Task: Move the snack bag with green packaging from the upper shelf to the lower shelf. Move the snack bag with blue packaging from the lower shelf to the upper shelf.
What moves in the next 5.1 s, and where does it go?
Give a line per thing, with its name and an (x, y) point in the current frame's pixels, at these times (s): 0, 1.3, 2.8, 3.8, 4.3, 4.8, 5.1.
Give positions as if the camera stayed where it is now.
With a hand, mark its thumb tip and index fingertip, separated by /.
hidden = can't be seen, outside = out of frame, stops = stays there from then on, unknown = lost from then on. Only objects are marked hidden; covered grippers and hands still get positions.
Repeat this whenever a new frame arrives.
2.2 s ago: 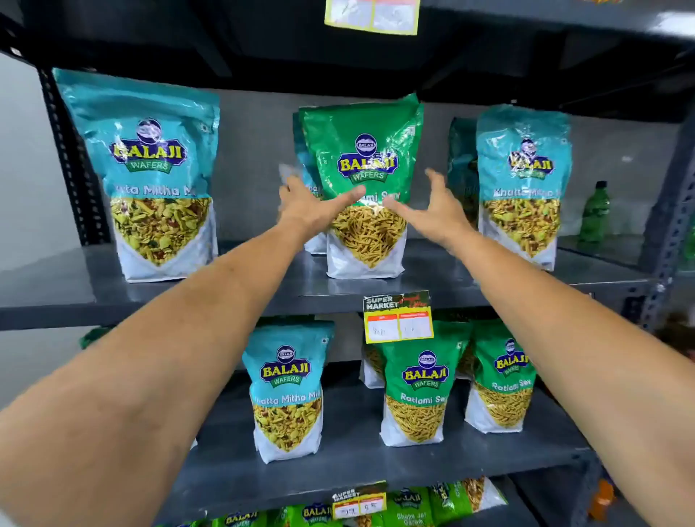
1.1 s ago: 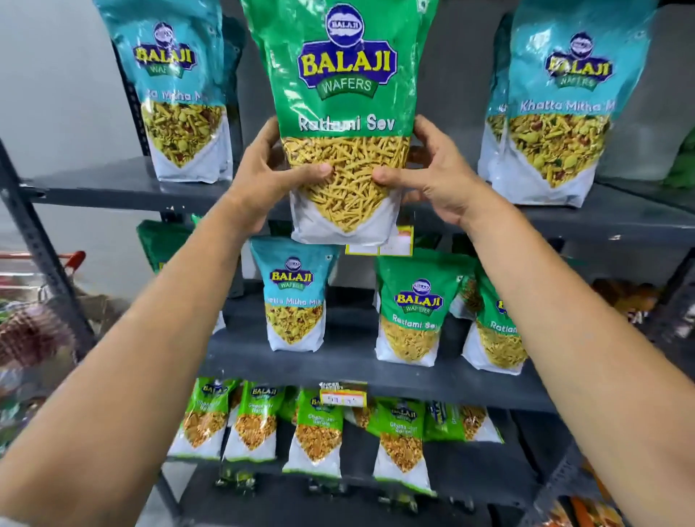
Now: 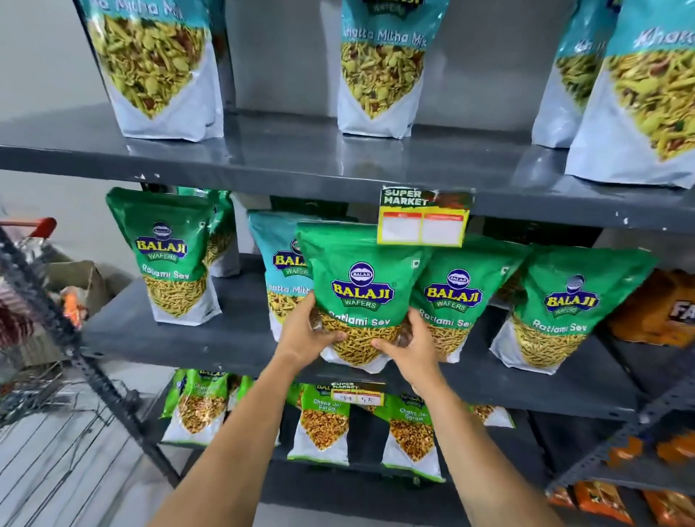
blue Balaji Khatta Mitha Mix snack bag: (282, 277) (282, 277) (250, 298) (366, 23) outside (448, 31) (446, 36)
left hand: (348, 337)/(332, 300) (295, 307)/(263, 290) (237, 342)/(227, 298) (333, 152)/(271, 52) (434, 26)/outside (398, 24)/(375, 27) (418, 95)/(392, 61)
right hand: (370, 344)/(394, 307) (336, 333)/(359, 319) (266, 339)/(286, 297) (402, 130)/(458, 35) (486, 10)/outside (511, 33)/(513, 37) (466, 94)/(480, 67)

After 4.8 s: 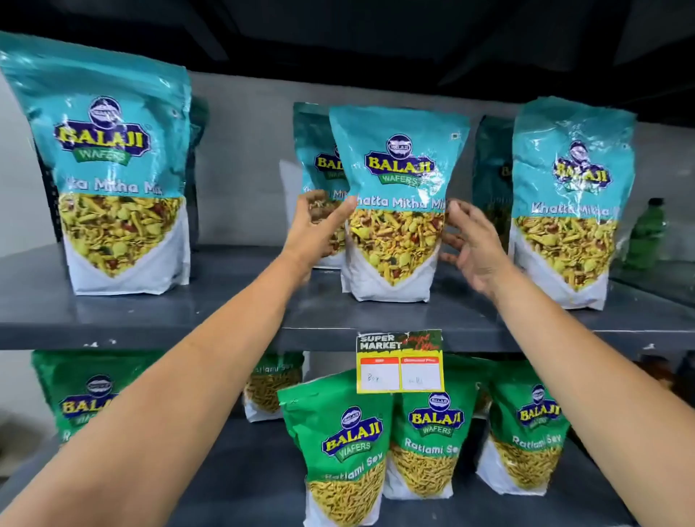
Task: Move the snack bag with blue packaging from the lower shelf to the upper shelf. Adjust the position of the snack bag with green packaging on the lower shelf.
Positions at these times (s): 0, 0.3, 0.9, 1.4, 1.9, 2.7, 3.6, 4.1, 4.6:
green Balaji Ratlami Sev snack bag: (345, 451) (345, 451) (345, 451) (345, 451) (346, 444) (297, 435) (254, 419) (258, 417) (250, 417)
blue Balaji Khatta Mitha Mix snack bag: (395, 204) (393, 205) (350, 201) (344, 236) stops
left hand: (356, 201)/(334, 196) (376, 248)/(350, 218) (329, 249)/(310, 218) (253, 305)/(230, 307) (346, 496)/(298, 458) (290, 490)/(271, 448) (234, 488)/(221, 444) (241, 479)/(225, 443) (227, 473)/(194, 487)
right hand: (443, 207)/(444, 206) (415, 245)/(422, 224) (369, 246)/(379, 219) (515, 320)/(514, 332) (366, 510)/(387, 463) (310, 499)/(325, 452) (263, 486)/(281, 436) (271, 480)/(287, 432) (305, 471)/(320, 465)

